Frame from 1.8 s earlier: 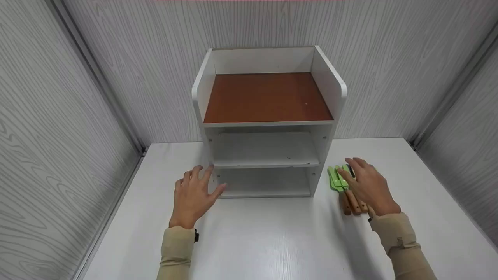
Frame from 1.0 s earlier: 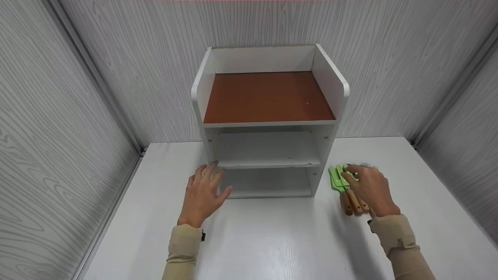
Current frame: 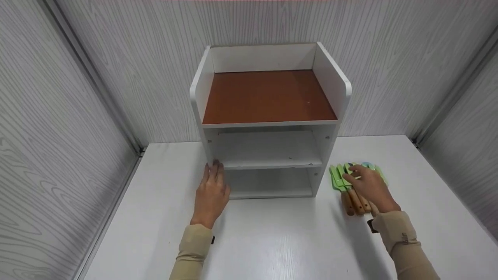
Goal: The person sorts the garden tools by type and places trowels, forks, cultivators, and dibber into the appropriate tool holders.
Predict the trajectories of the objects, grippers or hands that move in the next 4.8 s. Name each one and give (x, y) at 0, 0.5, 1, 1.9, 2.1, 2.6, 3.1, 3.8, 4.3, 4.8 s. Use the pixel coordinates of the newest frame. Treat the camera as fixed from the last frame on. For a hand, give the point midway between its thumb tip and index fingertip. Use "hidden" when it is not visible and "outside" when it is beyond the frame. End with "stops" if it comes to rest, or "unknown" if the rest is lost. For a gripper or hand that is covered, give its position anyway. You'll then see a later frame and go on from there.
right hand: (342, 168) (345, 172) (348, 172) (354, 174) (353, 175) (355, 176) (356, 178) (351, 183) (350, 190) (349, 196)

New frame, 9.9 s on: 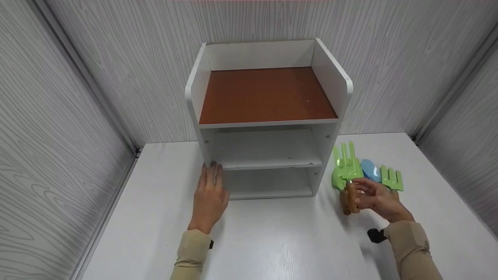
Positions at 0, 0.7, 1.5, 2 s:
right hand: (348, 187) (349, 187) (342, 185) (338, 184)

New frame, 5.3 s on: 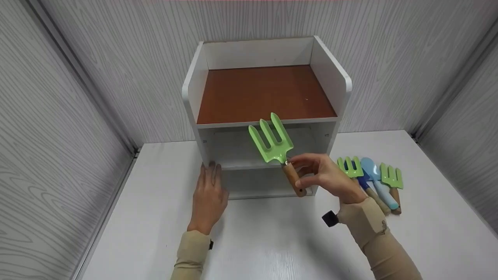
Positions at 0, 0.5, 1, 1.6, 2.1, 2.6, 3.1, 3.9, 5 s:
green garden fork with wooden handle: (282, 159) (275, 155) (266, 152) (258, 147) (250, 137) (243, 127) (234, 119) (230, 104) (219, 88)
right hand: (287, 171) (280, 167) (271, 165) (262, 159) (254, 150) (247, 138) (237, 127) (232, 110) (219, 104)

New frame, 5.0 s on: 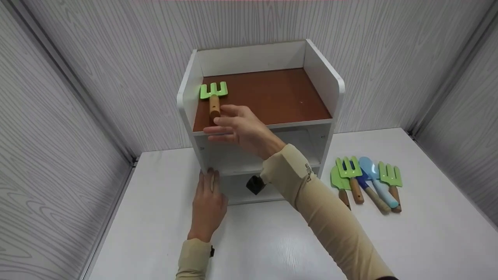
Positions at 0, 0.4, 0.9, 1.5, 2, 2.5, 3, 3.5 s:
right hand: (215, 110) (211, 111) (216, 113) (231, 121) (240, 133) (258, 140) (274, 142) (287, 144)

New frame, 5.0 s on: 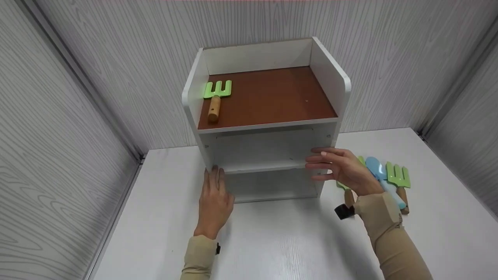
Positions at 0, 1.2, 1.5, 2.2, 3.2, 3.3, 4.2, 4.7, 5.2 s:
right hand: (311, 150) (334, 158) (339, 156) (351, 158) (357, 163) (357, 163) (363, 171) (359, 176) (354, 180)

